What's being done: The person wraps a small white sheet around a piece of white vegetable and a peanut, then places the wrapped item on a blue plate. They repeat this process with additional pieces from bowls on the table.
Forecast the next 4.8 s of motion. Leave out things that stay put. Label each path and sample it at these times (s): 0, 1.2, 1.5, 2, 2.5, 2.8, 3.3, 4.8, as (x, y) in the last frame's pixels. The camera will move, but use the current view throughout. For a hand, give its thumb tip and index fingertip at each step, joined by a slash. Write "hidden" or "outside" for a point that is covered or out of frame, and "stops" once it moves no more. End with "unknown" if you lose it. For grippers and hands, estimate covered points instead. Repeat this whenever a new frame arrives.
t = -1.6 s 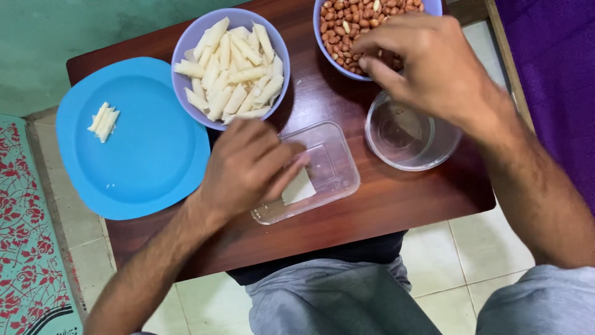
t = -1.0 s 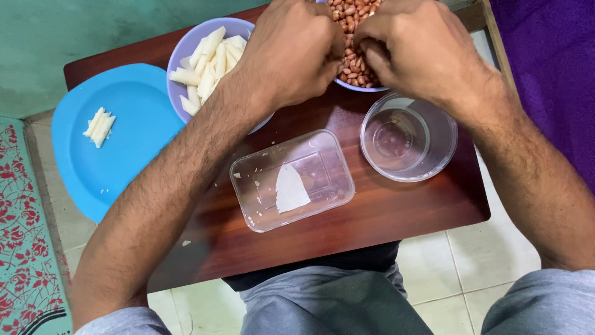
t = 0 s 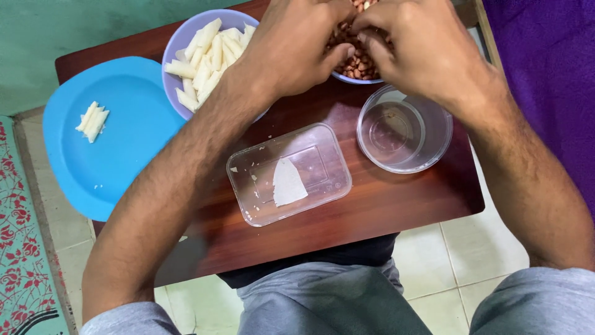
small white wrapper sheet: (288, 183) (288, 183) (278, 167) stops
reddish-brown peanut: (359, 36) (281, 189) (281, 187) hidden hidden hidden hidden hidden
left hand: (346, 48)/(341, 32) (276, 192)/(273, 191) (275, 191)/(275, 189) (278, 191)/(274, 186) (273, 185)/(271, 188) (275, 188)/(270, 191) (274, 185)/(273, 186) (274, 185)/(275, 185)
right hand: (372, 36)/(354, 36) (284, 188)/(282, 189) (285, 189)/(285, 188) (283, 189)/(286, 186) (284, 190)/(285, 187) (284, 186)/(289, 184) stops

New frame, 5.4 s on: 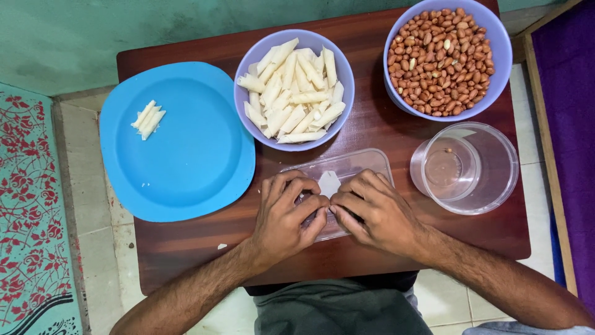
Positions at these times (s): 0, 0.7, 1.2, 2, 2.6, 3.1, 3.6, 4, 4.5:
small white wrapper sheet: (329, 185) (327, 187) (327, 192) (327, 195) (326, 194) (324, 193) (330, 197) stops
left hand: (324, 205)/(325, 208) (325, 207)/(323, 207) (325, 212)/(322, 212) (323, 214)/(318, 219) (325, 213)/(314, 217) (325, 213)/(313, 217) (328, 214)/(323, 213) stops

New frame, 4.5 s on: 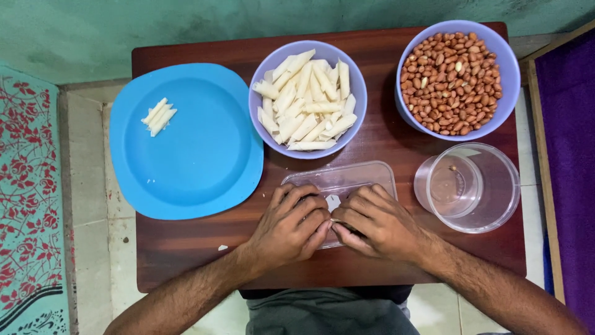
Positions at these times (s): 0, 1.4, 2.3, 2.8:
left hand: (329, 220)/(323, 220) (327, 216)/(326, 213) stops
right hand: (335, 225)/(337, 219) (335, 222)/(332, 212) (344, 211)/(337, 206) (339, 215)/(337, 209)

